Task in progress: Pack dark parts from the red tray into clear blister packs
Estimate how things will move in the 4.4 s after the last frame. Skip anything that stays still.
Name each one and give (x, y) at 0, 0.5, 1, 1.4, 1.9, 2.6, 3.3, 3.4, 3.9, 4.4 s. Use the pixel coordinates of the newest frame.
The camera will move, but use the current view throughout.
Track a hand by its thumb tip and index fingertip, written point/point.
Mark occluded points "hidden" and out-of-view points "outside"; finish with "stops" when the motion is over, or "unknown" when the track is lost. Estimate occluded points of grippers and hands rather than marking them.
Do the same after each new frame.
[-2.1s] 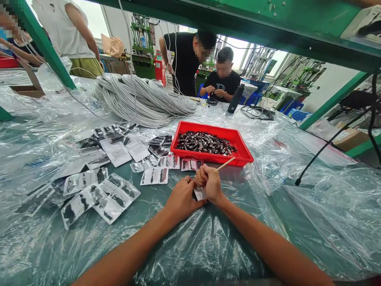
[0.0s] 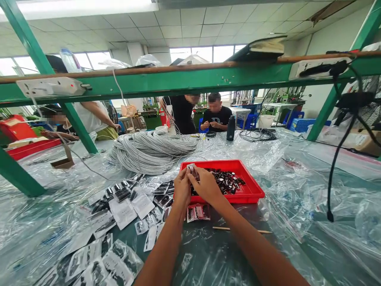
white blister pack: (192, 170) (192, 174) (192, 171) (190, 174) (192, 178) (189, 175) (189, 181) (188, 180) (133, 216) hidden
right hand: (190, 174)/(190, 168) (198, 179)/(195, 176) (192, 180)/(188, 171) (191, 177)/(189, 172) (197, 178)/(196, 177) (190, 184)/(188, 172) (195, 177)/(195, 177) (197, 178)/(194, 176) (209, 193)/(201, 192) (243, 234)/(241, 238)

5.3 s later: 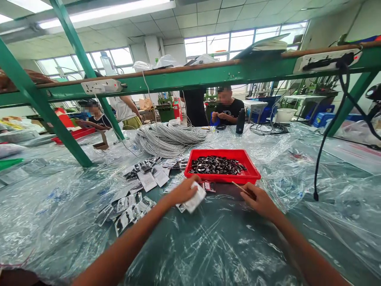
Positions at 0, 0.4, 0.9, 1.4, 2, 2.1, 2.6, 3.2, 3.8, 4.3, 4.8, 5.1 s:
thin wooden stick: (245, 191) (260, 189) (216, 178) (217, 186) (216, 186) (213, 190) (225, 177) (214, 185) (223, 179) (232, 193) (229, 194) (229, 194)
white blister pack: (195, 197) (213, 207) (212, 206) (211, 208) (211, 209) (209, 209) (214, 206) (212, 209) (214, 206) (208, 197) (202, 153) (205, 151)
left hand: (194, 185)/(200, 181) (215, 214)/(208, 201) (213, 214)/(211, 203) (212, 216)/(209, 206) (212, 215)/(209, 207) (211, 215)/(209, 207) (213, 217)/(210, 203) (216, 214)/(210, 206) (215, 214)/(209, 206) (206, 205)/(205, 190) (200, 150)/(201, 152) (205, 149)/(205, 150)
right hand: (242, 191)/(246, 197) (251, 182)/(256, 200) (208, 176)/(215, 192) (205, 184)/(214, 198) (205, 186)/(214, 200) (203, 188)/(212, 201) (213, 178)/(222, 189) (205, 189)/(215, 197) (213, 181)/(222, 191) (230, 192)/(232, 193) (205, 158)/(203, 149) (203, 152)/(204, 149)

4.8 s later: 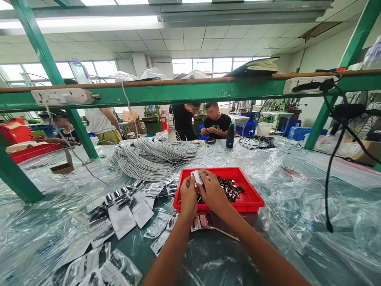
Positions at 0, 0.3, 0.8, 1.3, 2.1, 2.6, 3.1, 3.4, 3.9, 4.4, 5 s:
left hand: (195, 174)/(195, 175) (200, 173)/(200, 172) (203, 178)/(202, 179) (198, 175)/(197, 177) (197, 175)/(196, 181) (195, 173)/(193, 175) (197, 175)/(196, 175) (197, 177)/(196, 179) (197, 179)/(197, 180) (194, 173)/(193, 175) (191, 174)/(192, 177)
right hand: (201, 184)/(197, 173) (197, 176)/(198, 171) (202, 183)/(203, 178) (194, 183)/(191, 171) (199, 186)/(194, 176) (196, 188)/(190, 173) (195, 179)/(195, 175) (200, 183)/(199, 182) (202, 185)/(199, 182) (199, 184)/(193, 173) (201, 181)/(197, 179)

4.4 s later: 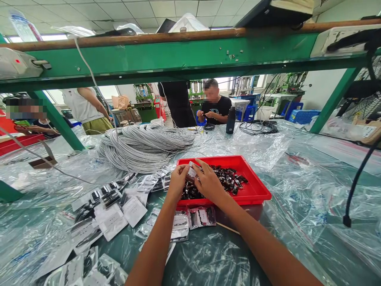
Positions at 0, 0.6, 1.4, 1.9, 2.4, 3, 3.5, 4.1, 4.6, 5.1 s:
thin wooden stick: (237, 232) (237, 232) (243, 238) (254, 238) (282, 222) (201, 227) (196, 230) (226, 235) (218, 234) (229, 211)
white blister pack: (192, 170) (188, 176) (133, 208) hidden hidden hidden hidden hidden hidden hidden
white blister pack: hidden hidden hidden (133, 229) (215, 264) (208, 258) (205, 260) (209, 252) (209, 253) (213, 247)
left hand: (190, 165)/(189, 167) (187, 167)/(188, 169) (138, 223)/(141, 204) (133, 226)/(132, 228) outside/(207, 256) (211, 280)/(201, 252) (211, 276)/(201, 256) (211, 273)/(198, 251) (215, 265)/(206, 245) (215, 266)/(206, 243)
right hand: (196, 177)/(190, 165) (198, 173)/(194, 172) (248, 240)/(240, 232) (266, 238)/(267, 240) (259, 226)/(255, 231) (194, 221)/(194, 234) (187, 239)/(196, 253) (202, 228)/(216, 251) (199, 227)/(210, 246) (210, 204)/(220, 221)

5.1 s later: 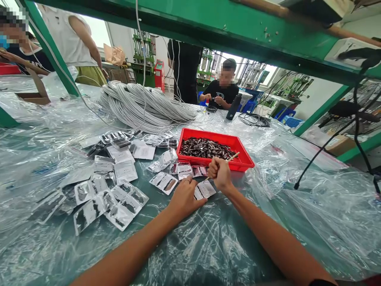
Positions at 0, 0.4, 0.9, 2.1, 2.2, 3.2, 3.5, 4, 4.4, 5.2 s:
thin wooden stick: (226, 162) (226, 165) (229, 174) (229, 188) stops
white blister pack: (204, 189) (204, 190) (204, 192) (203, 131) (203, 130) (200, 135) (200, 140) (200, 140) (201, 135) (202, 135)
left hand: (204, 199)/(199, 187) (204, 199)/(199, 187) (205, 199)/(199, 188) (205, 125)/(201, 126) (206, 127)/(202, 127) (202, 132)/(198, 134) (205, 135)/(203, 136) (202, 137)/(198, 138) (204, 132)/(201, 136) (206, 139)/(204, 140)
right hand: (212, 157)/(216, 169) (212, 160)/(216, 172) (212, 170)/(218, 182) (202, 133)/(202, 122) (201, 132)/(202, 124) (198, 137)/(197, 135) (202, 136)/(200, 138) (207, 143)/(201, 134) (199, 137)/(198, 132) (202, 139)/(203, 139)

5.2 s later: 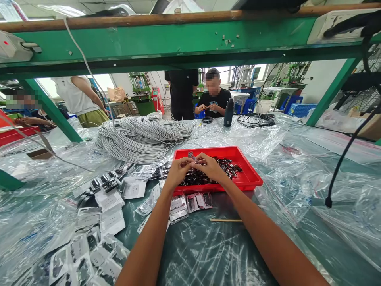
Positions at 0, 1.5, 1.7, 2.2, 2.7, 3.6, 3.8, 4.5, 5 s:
thin wooden stick: (238, 221) (244, 231) (247, 224) (271, 223) (216, 197) (225, 197) (226, 199) (218, 204) (234, 194)
white blister pack: (112, 221) (103, 217) (162, 246) (221, 265) (210, 230) (211, 228) (212, 229) (207, 230) (216, 226)
left hand: (197, 164)/(196, 164) (113, 216)/(109, 202) (162, 223)/(156, 220) (215, 279)/(215, 234) (213, 244)/(206, 223) (217, 238)/(208, 222) (216, 237)/(207, 222) (212, 234)/(207, 224) (218, 234)/(207, 217)
right hand: (193, 165)/(196, 163) (255, 233)/(247, 233) (259, 225)/(254, 226) (252, 219)/(254, 229) (202, 195)/(209, 213) (209, 193)/(216, 210) (208, 195)/(216, 212) (202, 200)/(210, 220) (215, 191)/(222, 207)

